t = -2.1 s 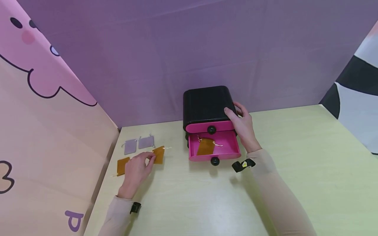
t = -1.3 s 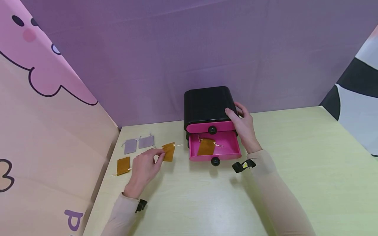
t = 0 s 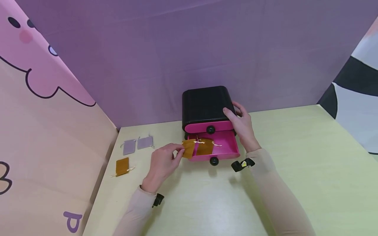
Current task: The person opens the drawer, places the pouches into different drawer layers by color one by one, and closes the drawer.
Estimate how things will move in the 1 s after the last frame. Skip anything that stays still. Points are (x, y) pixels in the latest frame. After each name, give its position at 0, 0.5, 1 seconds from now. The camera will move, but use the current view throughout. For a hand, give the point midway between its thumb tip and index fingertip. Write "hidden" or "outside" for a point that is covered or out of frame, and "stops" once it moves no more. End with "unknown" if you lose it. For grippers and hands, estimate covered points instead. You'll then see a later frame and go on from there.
mustard drawstring pouch: (188, 149) (197, 147) (201, 145)
left hand: (191, 149) (200, 147) (204, 145)

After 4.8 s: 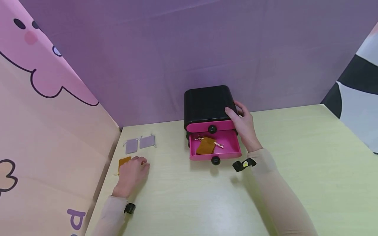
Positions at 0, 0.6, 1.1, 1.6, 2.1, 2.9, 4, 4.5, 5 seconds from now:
mustard drawstring pouch: (123, 163) (123, 163) (129, 161) (129, 161) (131, 163) (131, 167) (132, 168) (140, 165) (147, 162)
left hand: (156, 162) (143, 165) (141, 163) (140, 164) (140, 166) (139, 168) (140, 168) (148, 164) (154, 161)

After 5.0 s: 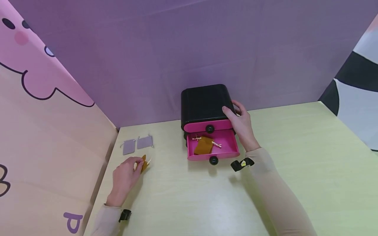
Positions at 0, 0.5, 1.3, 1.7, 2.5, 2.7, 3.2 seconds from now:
mustard drawstring pouch: (144, 164) (151, 160) (163, 152) (169, 150) (182, 146) (186, 145) (194, 145)
left hand: (152, 162) (158, 158) (173, 151) (178, 150) (190, 146) (195, 145) (200, 145)

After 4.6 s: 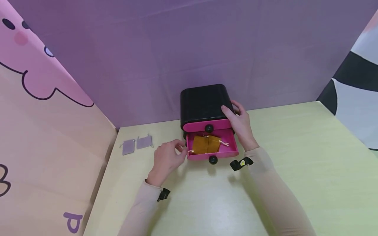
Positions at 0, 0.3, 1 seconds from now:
left hand: (193, 146) (195, 149) (204, 147)

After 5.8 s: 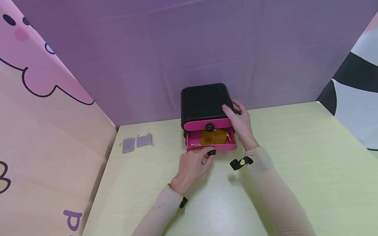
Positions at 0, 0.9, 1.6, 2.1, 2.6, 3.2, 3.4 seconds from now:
left hand: (220, 152) (219, 149) (219, 147) (219, 146) (219, 144) (219, 141) (218, 140)

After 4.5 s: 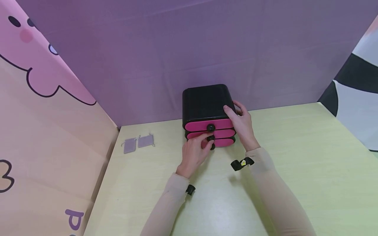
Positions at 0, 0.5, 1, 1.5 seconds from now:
left hand: (219, 137) (216, 141) (217, 146) (217, 144)

